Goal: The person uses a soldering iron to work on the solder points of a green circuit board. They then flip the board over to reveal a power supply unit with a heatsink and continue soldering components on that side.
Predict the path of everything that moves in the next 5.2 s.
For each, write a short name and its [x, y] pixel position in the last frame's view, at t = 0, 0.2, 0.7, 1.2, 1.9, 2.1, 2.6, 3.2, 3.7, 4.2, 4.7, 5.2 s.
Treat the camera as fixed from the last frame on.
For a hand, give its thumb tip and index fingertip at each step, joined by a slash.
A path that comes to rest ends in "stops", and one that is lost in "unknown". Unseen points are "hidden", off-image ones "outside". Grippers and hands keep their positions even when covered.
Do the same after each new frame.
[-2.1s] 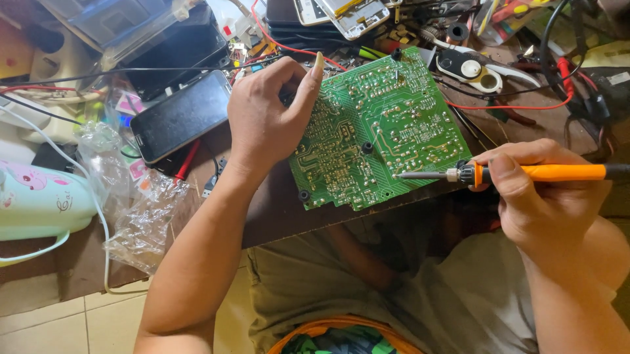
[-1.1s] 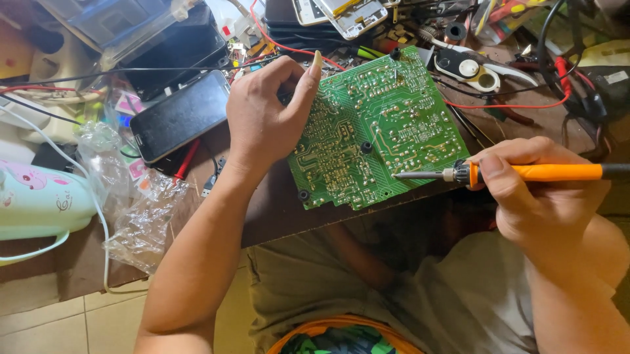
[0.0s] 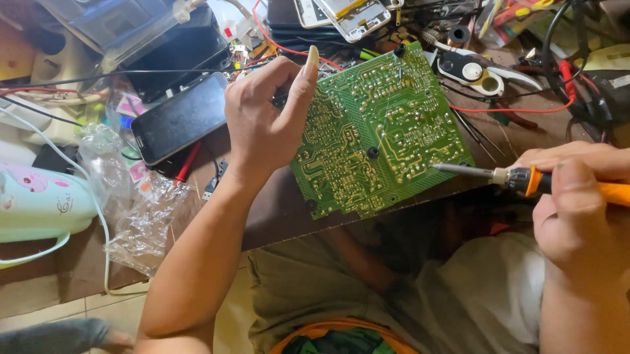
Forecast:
orange-handled soldering iron: [556, 185] [550, 179] [539, 176] [535, 175] [539, 174] [543, 173] [538, 174] [534, 172] [536, 175] [535, 177] [534, 177] [534, 182]
right hand: [570, 167]/[552, 170] [538, 159]/[533, 165] [521, 155]/[516, 162] [516, 154]/[508, 160] [522, 153]/[511, 161] [528, 150]/[516, 157] [521, 153]/[512, 161] [515, 150]/[509, 160] [516, 155]/[504, 160] [514, 157]/[501, 161] [513, 156]/[502, 161] [511, 160]/[500, 166]

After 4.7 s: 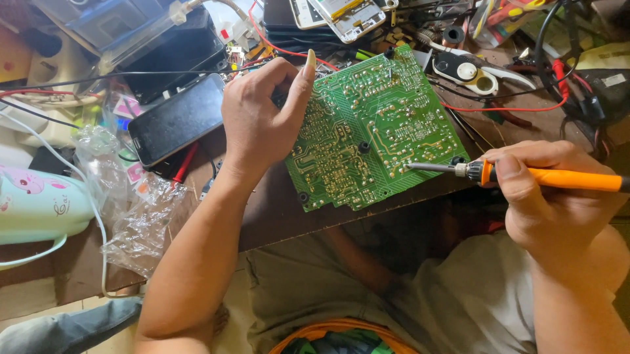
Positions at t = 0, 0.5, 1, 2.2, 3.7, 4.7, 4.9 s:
orange-handled soldering iron: [529, 175] [528, 180] [528, 179] [526, 169] [525, 170] [528, 161] [529, 160]
right hand: [507, 154]/[497, 159] [506, 158]/[494, 164] [507, 160]/[493, 164] [505, 146]/[501, 156] [506, 149]/[498, 154] [507, 136]/[505, 152] [503, 139]/[497, 144]

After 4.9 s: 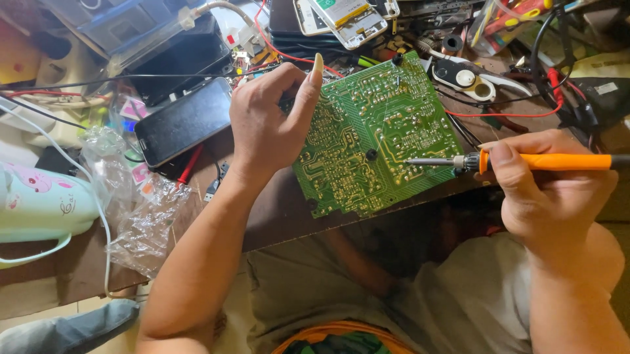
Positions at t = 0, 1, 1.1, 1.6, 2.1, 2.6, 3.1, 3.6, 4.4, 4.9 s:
orange-handled soldering iron: [526, 162] [518, 181] [517, 181] [516, 184] [516, 183] [515, 183] [514, 190] [513, 204] [513, 196] [512, 195]
right hand: [501, 142]/[495, 147] [485, 175]/[491, 164] [485, 179]/[492, 166] [482, 178]/[488, 166] [485, 177]/[489, 167] [484, 178]/[488, 167] [479, 185]/[484, 171] [474, 197]/[479, 191] [483, 189]/[485, 176] [482, 188]/[484, 174]

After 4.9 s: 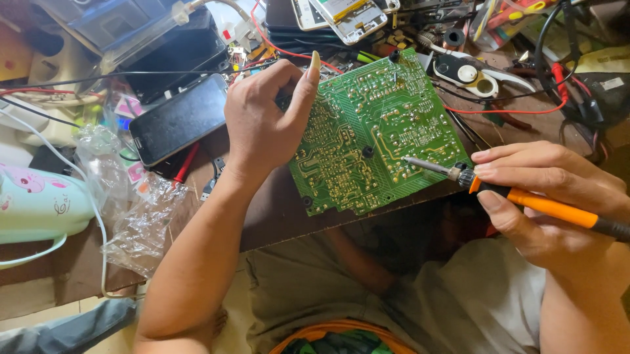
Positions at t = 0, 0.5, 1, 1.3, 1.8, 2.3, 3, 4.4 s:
orange-handled soldering iron: [515, 197] [516, 196] [513, 197] [516, 203] [519, 199] [521, 192] [520, 192] [535, 198]
right hand: [484, 189]/[486, 175] [486, 189]/[488, 173] [481, 192]/[484, 177] [479, 184]/[485, 185] [488, 186]/[491, 178] [490, 177]/[501, 182] [493, 187]/[484, 172] [506, 193]/[509, 184]

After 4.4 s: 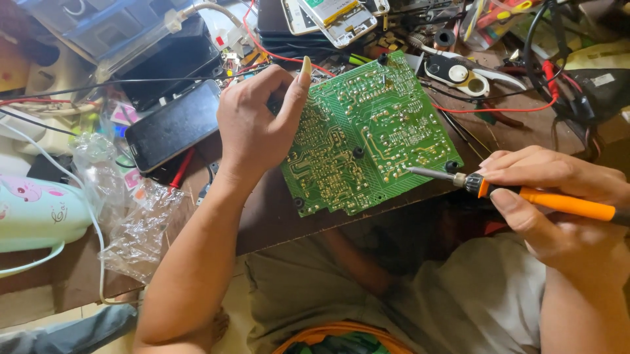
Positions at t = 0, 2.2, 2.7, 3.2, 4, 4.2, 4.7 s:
green circuit board: [364, 140] [366, 143] [363, 143] [360, 145] [369, 143] [368, 143] [351, 149]
left hand: [303, 76]/[295, 103] [309, 77]/[296, 104] [313, 82]/[299, 98] [311, 82]/[292, 107] [335, 101]/[323, 80] [325, 88]/[318, 97] [301, 79]/[292, 106]

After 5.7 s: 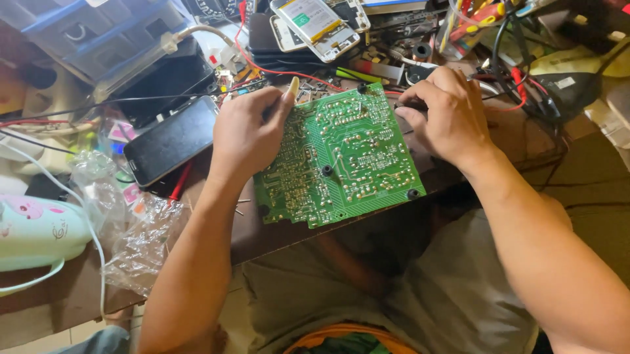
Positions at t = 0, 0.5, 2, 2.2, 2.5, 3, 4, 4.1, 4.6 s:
green circuit board: [334, 157] [324, 158] [321, 161] [321, 161] [321, 161] [321, 161] [355, 146] [363, 142] [384, 152]
left hand: [292, 95]/[284, 117] [288, 91]/[282, 99] [251, 71]/[251, 51] [280, 131]/[281, 109] [238, 133]/[249, 121] [284, 110]/[281, 99] [286, 127]/[257, 102] [284, 128]/[262, 106] [274, 133]/[272, 139]
right hand: [402, 110]/[406, 101] [410, 108]/[412, 110] [268, 264]/[268, 268] [235, 245]/[237, 261] [227, 239]/[214, 237] [489, 134]/[478, 121] [430, 154]/[428, 123] [442, 163]/[444, 123] [484, 157]/[481, 125]

